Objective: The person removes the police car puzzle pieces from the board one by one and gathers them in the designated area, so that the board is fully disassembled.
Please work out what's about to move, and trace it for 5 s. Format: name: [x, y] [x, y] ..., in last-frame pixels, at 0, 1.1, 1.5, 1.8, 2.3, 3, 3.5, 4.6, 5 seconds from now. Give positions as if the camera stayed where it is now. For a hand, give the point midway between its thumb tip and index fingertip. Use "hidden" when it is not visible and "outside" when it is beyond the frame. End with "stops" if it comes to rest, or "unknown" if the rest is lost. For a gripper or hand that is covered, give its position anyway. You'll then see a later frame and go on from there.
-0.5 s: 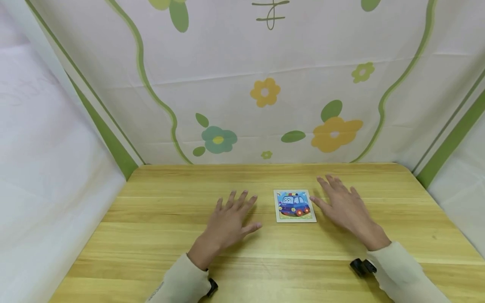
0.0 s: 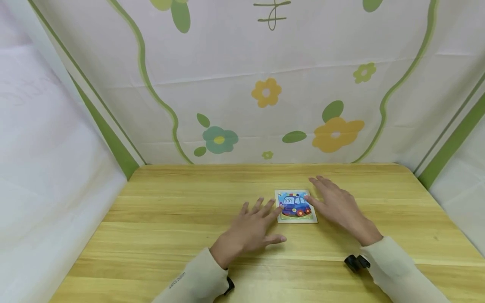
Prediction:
left hand: [285, 223] [303, 233] unknown
right hand: [310, 189] [289, 194] [286, 195] stops

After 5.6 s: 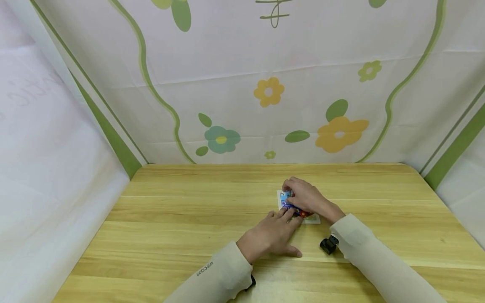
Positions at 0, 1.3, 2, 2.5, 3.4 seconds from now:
light blue sky corner puzzle piece: [286, 196] [288, 194] [311, 186] [322, 185] [324, 187]
right hand: [285, 197] [289, 192] [313, 183] [325, 182] [326, 183]

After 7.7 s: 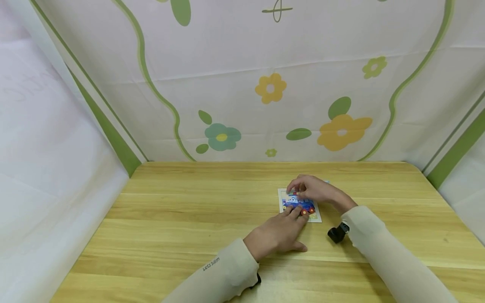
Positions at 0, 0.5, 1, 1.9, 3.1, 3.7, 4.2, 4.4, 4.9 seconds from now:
police siren puzzle piece: [294, 194] [294, 193] [294, 193] [295, 193] [295, 193] [296, 192] [296, 192] [299, 191] [307, 185]
right hand: [293, 197] [294, 198] [295, 198] [293, 197] [295, 194] [296, 193] [296, 192] [297, 190] [308, 186]

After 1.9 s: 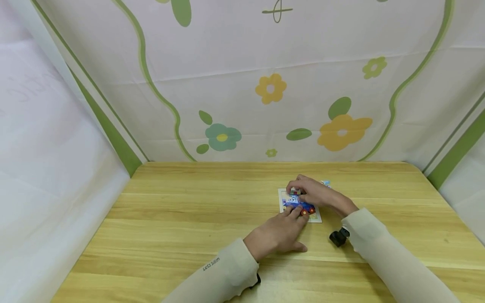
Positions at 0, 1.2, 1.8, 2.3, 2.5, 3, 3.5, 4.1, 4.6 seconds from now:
police siren puzzle piece: [295, 193] [295, 193] [296, 192] [297, 192] [299, 191] [307, 185] [331, 181] [344, 184] [343, 184]
right hand: [293, 197] [295, 194] [296, 193] [296, 192] [297, 190] [308, 186] [332, 179] [347, 181] [346, 182]

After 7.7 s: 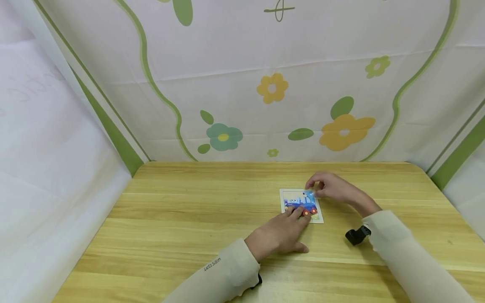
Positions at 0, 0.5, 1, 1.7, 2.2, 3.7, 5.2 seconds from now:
blue sky and car roof corner puzzle piece: [309, 195] [309, 196] [309, 196] [310, 195] [309, 195] [309, 192] [359, 185]
right hand: [311, 194] [310, 199] [310, 200] [310, 200] [309, 199] [308, 193] [363, 181]

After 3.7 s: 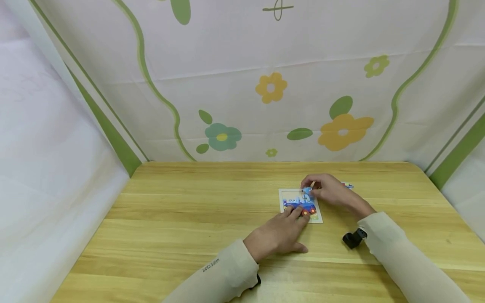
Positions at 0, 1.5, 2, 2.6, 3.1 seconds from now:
blue sky and car roof corner puzzle piece: [308, 192] [358, 184] [362, 187] stops
right hand: [307, 192] [362, 181] [367, 183] stops

